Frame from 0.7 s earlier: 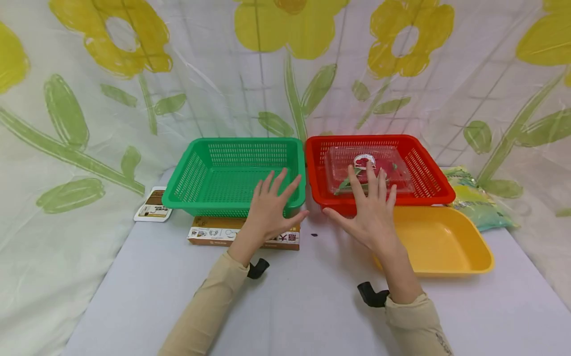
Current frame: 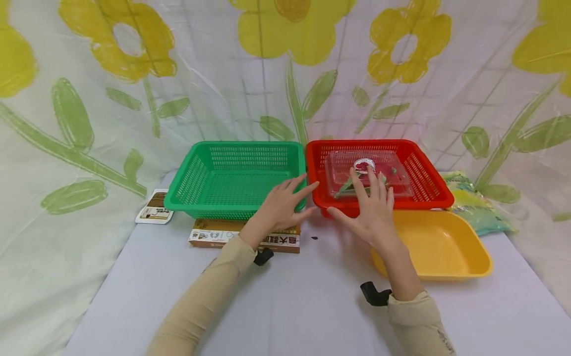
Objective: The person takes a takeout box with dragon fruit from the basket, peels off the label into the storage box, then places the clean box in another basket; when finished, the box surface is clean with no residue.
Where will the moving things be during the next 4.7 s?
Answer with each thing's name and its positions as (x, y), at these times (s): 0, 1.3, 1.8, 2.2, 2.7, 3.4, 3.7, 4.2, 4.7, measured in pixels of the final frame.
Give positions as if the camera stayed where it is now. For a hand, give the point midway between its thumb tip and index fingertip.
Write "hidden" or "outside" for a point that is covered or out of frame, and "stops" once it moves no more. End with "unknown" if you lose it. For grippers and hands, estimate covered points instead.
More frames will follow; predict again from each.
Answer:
right hand: (339, 190) (390, 148) (399, 157) (396, 159) (392, 159) (386, 163) (386, 162) (385, 162) (383, 153)

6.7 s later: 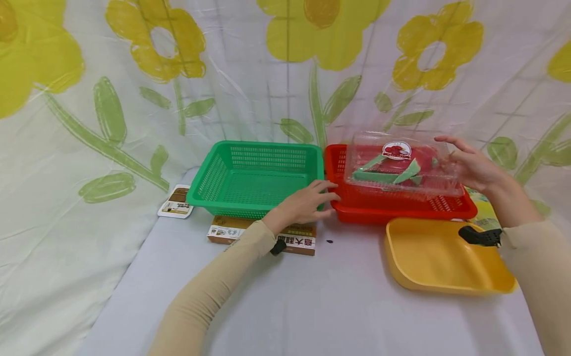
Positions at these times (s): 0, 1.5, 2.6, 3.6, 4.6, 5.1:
clear takeout box with dragon fruit: (403, 165) (393, 253) (344, 291) (334, 285) stops
round red and white fruit label: (397, 151) (386, 237) (336, 279) (327, 274) stops
left hand: (332, 206) (331, 203) (331, 203) (326, 201) (295, 237) (301, 270)
right hand: (437, 146) (437, 228) (378, 266) (369, 262) (371, 263) (372, 250)

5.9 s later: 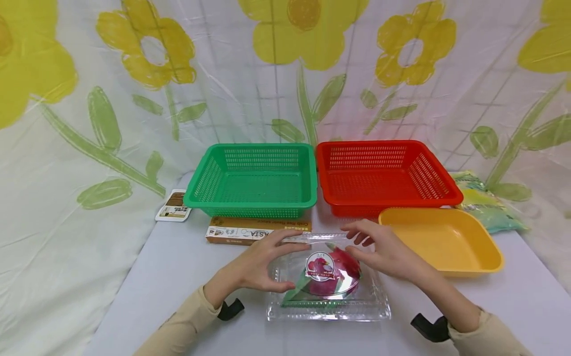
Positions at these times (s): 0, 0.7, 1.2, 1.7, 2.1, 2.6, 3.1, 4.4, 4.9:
round red and white fruit label: (319, 267) (320, 267) (320, 267) (323, 262) (335, 249) (362, 230) (393, 214) (416, 229) (419, 232)
right hand: (340, 242) (325, 260) (322, 261) (325, 256) (338, 242) (366, 219) (401, 207) (418, 223) (422, 225)

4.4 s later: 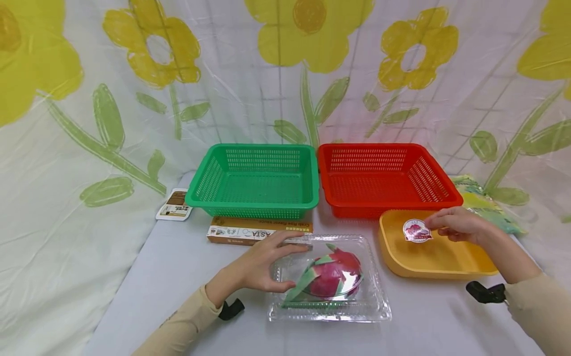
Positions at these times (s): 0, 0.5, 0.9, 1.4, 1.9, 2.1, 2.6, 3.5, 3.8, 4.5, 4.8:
round red and white fruit label: (417, 231) (419, 234) (423, 238) stops
left hand: (298, 269) (298, 268) (297, 268) (298, 268) (297, 267) (297, 267) (297, 267) (291, 261) (287, 262) (286, 268) (287, 270)
right hand: (418, 225) (422, 227) (428, 231) unknown

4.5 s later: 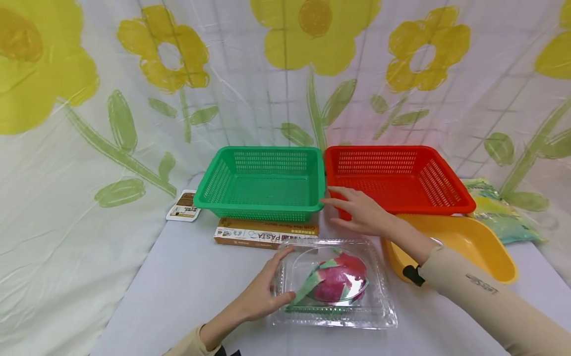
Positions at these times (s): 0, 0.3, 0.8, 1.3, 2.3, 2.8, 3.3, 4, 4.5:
left hand: (291, 270) (292, 272) (291, 270) (292, 268) (286, 275) (286, 280) (279, 257) (282, 258) (284, 263)

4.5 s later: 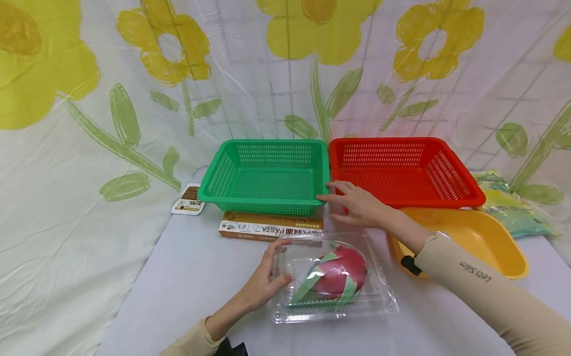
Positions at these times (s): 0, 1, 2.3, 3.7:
clear takeout box with dragon fruit: (332, 276) (296, 265) (262, 183) (274, 173)
left hand: (287, 258) (250, 248) (217, 173) (245, 154)

